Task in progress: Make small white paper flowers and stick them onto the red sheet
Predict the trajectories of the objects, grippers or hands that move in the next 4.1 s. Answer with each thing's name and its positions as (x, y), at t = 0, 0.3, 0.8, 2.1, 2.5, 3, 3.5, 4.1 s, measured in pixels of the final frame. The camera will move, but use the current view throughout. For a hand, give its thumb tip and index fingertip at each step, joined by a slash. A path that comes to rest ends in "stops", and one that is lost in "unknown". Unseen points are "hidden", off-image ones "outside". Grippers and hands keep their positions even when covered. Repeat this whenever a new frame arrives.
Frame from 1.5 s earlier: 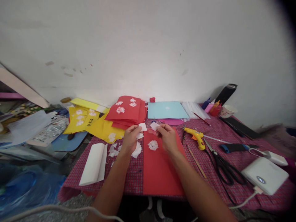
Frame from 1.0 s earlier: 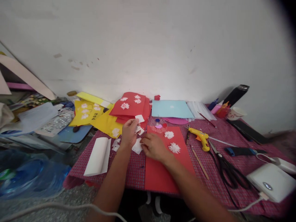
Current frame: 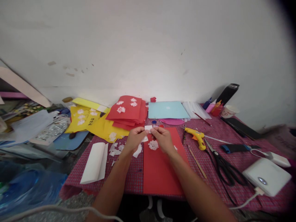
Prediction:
small stack of white tissue squares: (148, 128) (148, 129) (147, 130) (150, 131) (150, 130) (149, 129) (133, 121) (148, 130)
thin white tissue square: hidden hidden hidden hidden hidden (156, 126) (136, 147) hidden
left hand: (149, 131)/(148, 133) (149, 131)/(147, 134) (149, 130)/(146, 135) (150, 131)/(149, 136) (149, 131)/(148, 135) (147, 130)/(145, 134) (132, 122)/(132, 126) (146, 129)/(146, 132)
right hand: (152, 129)/(152, 135) (153, 129)/(152, 132) (149, 134)/(149, 134) (153, 130)/(154, 133) (154, 129)/(156, 132) (158, 127)/(159, 129) (142, 141)/(139, 143) (154, 127)/(151, 131)

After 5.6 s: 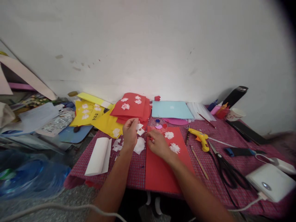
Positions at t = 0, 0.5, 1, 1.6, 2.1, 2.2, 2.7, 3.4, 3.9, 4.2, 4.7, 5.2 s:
small stack of white tissue squares: (138, 122) (150, 130) (152, 128) (151, 128) (152, 127) stops
left hand: (138, 120)/(138, 121) (150, 127)/(149, 122) (152, 128)/(152, 130) (152, 128)/(152, 129) (152, 127)/(152, 126) (152, 127)/(151, 124) (154, 129)/(154, 128) (154, 129)/(153, 131) stops
right hand: (151, 139)/(145, 138) (155, 128)/(153, 130) (157, 127)/(157, 131) (154, 131)/(153, 130) (155, 129)/(155, 132) (155, 129)/(155, 132) (155, 129)/(156, 134) (156, 128)/(157, 132) stops

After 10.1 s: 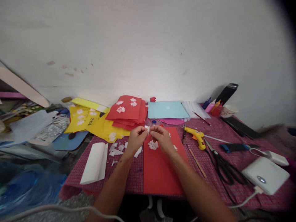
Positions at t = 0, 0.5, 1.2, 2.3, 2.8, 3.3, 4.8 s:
small stack of white tissue squares: (148, 128) (149, 129) (148, 129) (148, 129) (145, 126) (135, 122) (149, 129)
left hand: (147, 131)/(148, 133) (148, 132)/(149, 134) (148, 131)/(148, 133) (147, 131)/(147, 133) (145, 128)/(144, 129) (135, 124)/(134, 125) (149, 131)/(149, 134)

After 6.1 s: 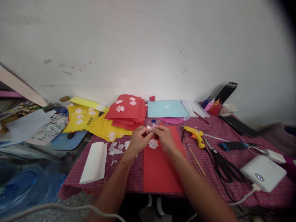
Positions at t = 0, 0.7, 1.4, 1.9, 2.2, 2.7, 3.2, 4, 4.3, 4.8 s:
small stack of white tissue squares: (149, 128) (148, 127) (149, 127) (148, 128) (148, 129) (148, 129) (147, 129) (144, 125) (143, 125) (131, 120)
left hand: (152, 133)/(153, 134) (149, 131)/(150, 133) (150, 131)/(151, 134) (148, 131)/(149, 132) (147, 130)/(148, 133) (149, 131)/(149, 133) (146, 129)/(147, 132) (143, 126)/(142, 126) (142, 125)/(141, 126) (130, 122)/(129, 123)
right hand: (153, 129)/(154, 133) (151, 131)/(152, 131) (151, 131)/(152, 133) (152, 130)/(153, 133) (152, 130)/(153, 133) (152, 130)/(154, 134) (152, 130)/(154, 134) (152, 130)/(154, 131) (152, 130)/(154, 131) (149, 132)/(148, 135)

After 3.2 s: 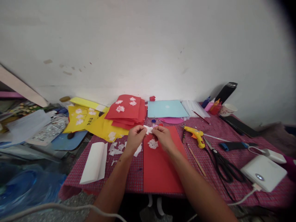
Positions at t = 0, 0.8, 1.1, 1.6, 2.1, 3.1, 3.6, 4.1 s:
small stack of white tissue squares: (147, 129) (144, 125) (143, 125) (131, 120) (133, 121) (145, 130) (130, 120) (132, 121)
thin white tissue square: (150, 129) (150, 128) (150, 128) (147, 129) (137, 145) hidden hidden hidden
thin white tissue square: hidden hidden hidden hidden hidden (150, 130) (139, 141) (137, 146)
left hand: (146, 129)/(147, 132) (143, 126)/(142, 126) (142, 125)/(141, 126) (130, 122)/(129, 123) (132, 122)/(131, 123) (143, 126)/(144, 129) (131, 123)/(129, 121) (133, 123)/(131, 121)
right hand: (152, 130)/(154, 134) (152, 130)/(154, 131) (152, 130)/(154, 131) (149, 132)/(148, 135) (149, 135)/(144, 134) (154, 130)/(154, 130) (144, 138)/(144, 141) (144, 135)/(143, 134)

